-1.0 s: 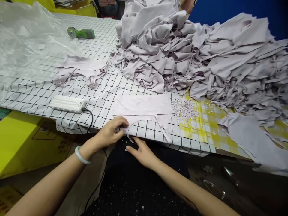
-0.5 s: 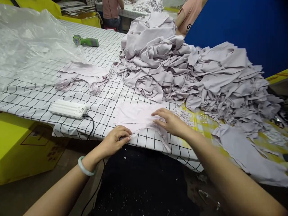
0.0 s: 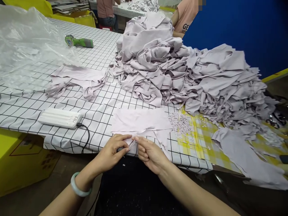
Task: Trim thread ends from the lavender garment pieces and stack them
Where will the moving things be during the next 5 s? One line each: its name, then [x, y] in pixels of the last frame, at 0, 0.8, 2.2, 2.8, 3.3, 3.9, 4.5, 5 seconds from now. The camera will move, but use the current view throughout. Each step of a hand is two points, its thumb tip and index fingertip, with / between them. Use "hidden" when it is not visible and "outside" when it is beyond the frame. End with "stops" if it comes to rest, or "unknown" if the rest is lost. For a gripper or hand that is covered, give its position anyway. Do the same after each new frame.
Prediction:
lavender garment with straps: [141, 124] [142, 122] [142, 122] [141, 122] [140, 122] [139, 127] [63, 74] [80, 81]
left hand: [128, 148]/[130, 149] [129, 133]/[133, 129] [129, 125]/[130, 129] [130, 129]/[133, 127] [118, 113]/[112, 112] [119, 120]/[116, 118] outside [62, 68]/[59, 67]
right hand: [135, 135]/[133, 139] [138, 126]/[134, 132] [134, 127]/[133, 130] [133, 138]/[131, 148] [164, 114]/[166, 114] [158, 114]/[160, 116] [94, 56]/[101, 50] [101, 74]/[101, 70]

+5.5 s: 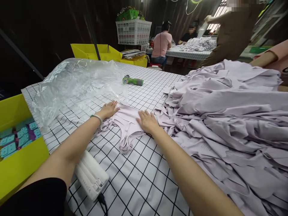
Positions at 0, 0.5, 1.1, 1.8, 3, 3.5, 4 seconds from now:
lavender garment with straps: [126, 119] [132, 116] [125, 116] stops
left hand: [120, 107]/[119, 102] [142, 112]/[140, 109] outside [158, 211]/[163, 199] unknown
right hand: [138, 118]/[140, 111] [159, 179]/[158, 159] unknown

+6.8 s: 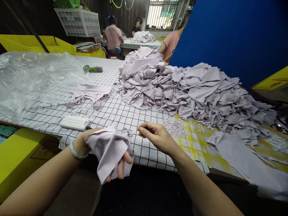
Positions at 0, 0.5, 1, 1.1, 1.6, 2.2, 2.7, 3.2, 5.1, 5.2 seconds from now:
lavender garment with straps: [112, 150] [132, 147] [137, 152] [134, 141] [135, 137] [141, 147] [129, 143] [134, 152] [154, 158] [150, 147]
left hand: [109, 146]/[123, 159] [106, 138]/[106, 150] unknown
right hand: [137, 133]/[135, 133] [175, 137]/[169, 140] [159, 144]/[156, 141] [157, 127]/[156, 123] [142, 146]/[145, 147] outside [136, 150]/[133, 151] [146, 200]/[147, 194] [196, 170]/[198, 173] [176, 142]/[182, 147]

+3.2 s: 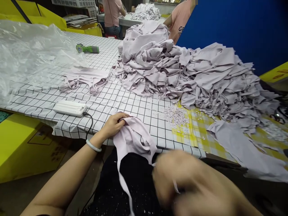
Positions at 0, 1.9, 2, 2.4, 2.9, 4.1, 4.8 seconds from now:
lavender garment with straps: [134, 138] [158, 144] [152, 132] [137, 122] [137, 122] [142, 121] [138, 119]
left hand: [124, 121]/[128, 121] [105, 131]/[96, 115] unknown
right hand: [148, 183]/[148, 177] [203, 155]/[204, 159] [182, 127]/[186, 133] [166, 121]/[166, 121] [159, 121]/[159, 124] [181, 144]/[175, 137] [179, 99]/[172, 100]

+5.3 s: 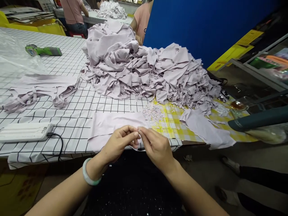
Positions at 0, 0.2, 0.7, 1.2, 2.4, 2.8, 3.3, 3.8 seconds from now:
left hand: [137, 134]/[138, 135] [132, 140]/[133, 142] [133, 129]/[136, 129] [133, 124]/[135, 128] [133, 125]/[136, 128] [133, 125]/[136, 128] [135, 128]/[140, 119] [104, 123]/[110, 123]
right hand: [140, 135]/[135, 132] [140, 147]/[138, 151] [137, 129]/[136, 134] [134, 126]/[134, 131] [136, 127]/[135, 131] [137, 126]/[136, 129] [141, 154]/[138, 158] [119, 176]/[116, 172]

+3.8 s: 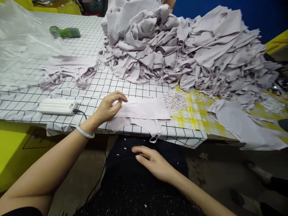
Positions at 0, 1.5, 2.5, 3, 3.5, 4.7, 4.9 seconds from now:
lavender garment with straps: [139, 113] [131, 113] [138, 112] [137, 111] [137, 111] [132, 113] [131, 113]
left hand: [123, 103]/[129, 104] [113, 132]/[116, 134] [128, 111]/[131, 114] [128, 111]/[133, 113] [121, 104]/[122, 105] [106, 100]/[105, 101] [106, 101]/[105, 101]
right hand: [135, 155]/[132, 151] [132, 83]/[130, 88] [129, 114]/[128, 118] [131, 112]/[131, 115] [130, 121]/[126, 125] [154, 103]/[159, 97] [154, 103]/[157, 99]

